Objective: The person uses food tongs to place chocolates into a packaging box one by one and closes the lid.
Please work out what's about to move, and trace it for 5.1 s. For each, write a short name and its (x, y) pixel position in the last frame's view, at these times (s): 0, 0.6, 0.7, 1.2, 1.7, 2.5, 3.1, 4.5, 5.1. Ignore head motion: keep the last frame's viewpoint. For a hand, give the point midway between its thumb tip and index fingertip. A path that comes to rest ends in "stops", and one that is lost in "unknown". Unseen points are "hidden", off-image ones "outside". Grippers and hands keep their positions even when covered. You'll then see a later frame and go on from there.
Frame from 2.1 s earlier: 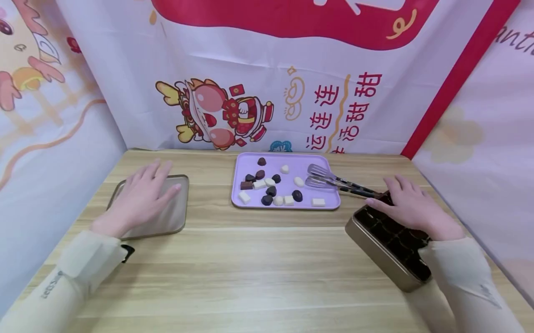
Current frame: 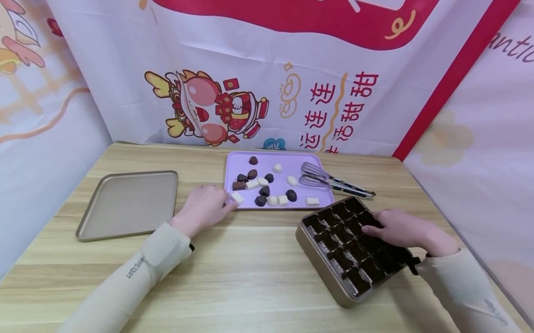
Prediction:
square metal chocolate box with divider insert: (352, 250) (339, 255) (329, 256) (297, 258) (273, 260) stops
metal food tongs: (335, 183) (335, 183) (335, 183) (335, 183) (335, 183) (334, 183) (333, 183) (319, 192) (319, 192)
left hand: (233, 208) (284, 226) (277, 221) (250, 216) (236, 217) (237, 219) (234, 237) unknown
right hand: (360, 224) (353, 222) (345, 225) (314, 236) (327, 210) (342, 186) (340, 192) (325, 199) (324, 199)

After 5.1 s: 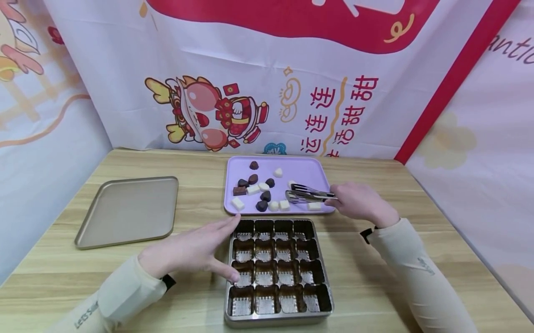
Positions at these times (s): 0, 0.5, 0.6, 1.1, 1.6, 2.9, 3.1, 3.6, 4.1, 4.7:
metal food tongs: (320, 196) (317, 189) (317, 187) (300, 197) (282, 222) (304, 194) (298, 198) (291, 202) stops
oval dark chocolate: (293, 198) (290, 188) (288, 186) (266, 194) (246, 223) (246, 236) stops
right hand: (326, 203) (324, 195) (324, 194) (312, 203) (297, 225) (308, 200) (302, 203) (297, 207) (295, 206) (288, 199)

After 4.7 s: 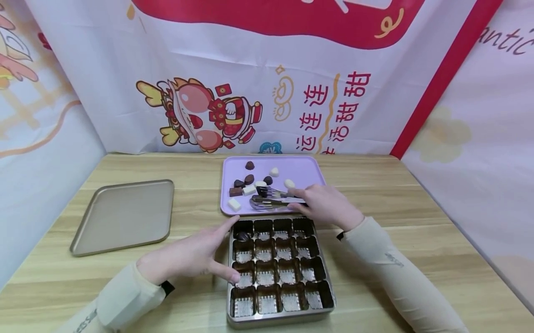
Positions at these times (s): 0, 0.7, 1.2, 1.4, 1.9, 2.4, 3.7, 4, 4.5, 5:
metal food tongs: (286, 199) (283, 197) (296, 188) (300, 187) (299, 210) (297, 218) (294, 188) (292, 187) (297, 182) (306, 178)
round dark chocolate: (259, 201) (257, 198) (264, 188) (266, 188) (264, 213) (262, 222) (263, 236) stops
domed dark chocolate: (262, 191) (260, 191) (262, 191) (263, 191) (266, 191) (266, 191) (266, 191) (268, 189) (271, 184) (277, 179)
right hand: (284, 198) (282, 199) (298, 195) (306, 194) (307, 216) (305, 223) (299, 194) (294, 195) (299, 191) (309, 186)

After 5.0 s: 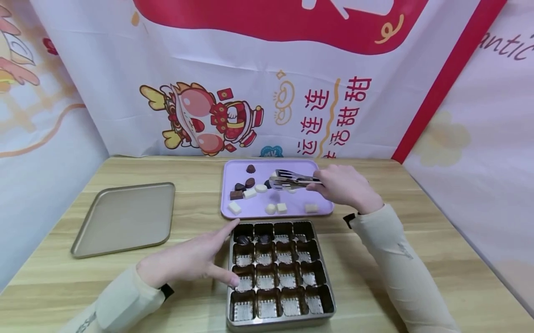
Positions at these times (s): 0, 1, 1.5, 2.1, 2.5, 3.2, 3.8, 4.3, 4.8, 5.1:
metal food tongs: (306, 181) (317, 218) (319, 220) (318, 210) (316, 183) (293, 176) (293, 184) (298, 185) (304, 181) (305, 182)
domed dark chocolate: (278, 182) (282, 223) (284, 229) (283, 236) stops
right hand: (310, 190) (328, 224) (326, 228) (321, 217) (321, 191) (294, 184) (293, 192) (297, 192) (305, 189) (306, 191)

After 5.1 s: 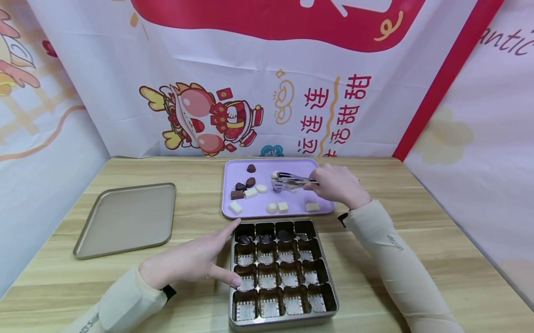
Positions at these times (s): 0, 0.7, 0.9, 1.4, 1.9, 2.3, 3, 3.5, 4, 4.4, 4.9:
metal food tongs: (305, 181) (303, 183) (302, 185) (311, 183) (326, 198) (338, 207) (339, 216) (332, 198) (315, 180) (273, 179) (259, 174)
small dark chocolate: (279, 183) (276, 185) (275, 186) (282, 184) (290, 200) (303, 211) (304, 227) (302, 233) stops
right hand: (306, 190) (303, 192) (303, 191) (314, 190) (327, 205) (350, 215) (344, 225) (335, 207) (314, 186) (278, 183) (263, 178)

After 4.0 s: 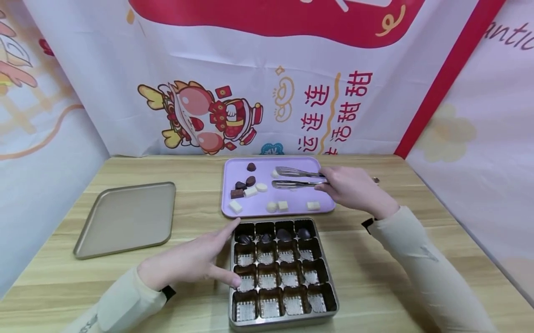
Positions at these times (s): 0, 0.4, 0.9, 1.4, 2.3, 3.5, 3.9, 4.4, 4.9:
metal food tongs: (315, 179) (272, 178) (258, 173) (258, 186) (258, 197) (284, 189) (295, 186) (297, 195) (284, 219)
rectangular white chocolate: (235, 206) (235, 206) (235, 206) (235, 206) (234, 206) (249, 191) (260, 186) (259, 194) (248, 224)
right hand: (315, 185) (278, 182) (262, 177) (263, 188) (262, 200) (287, 195) (301, 193) (307, 202) (298, 221)

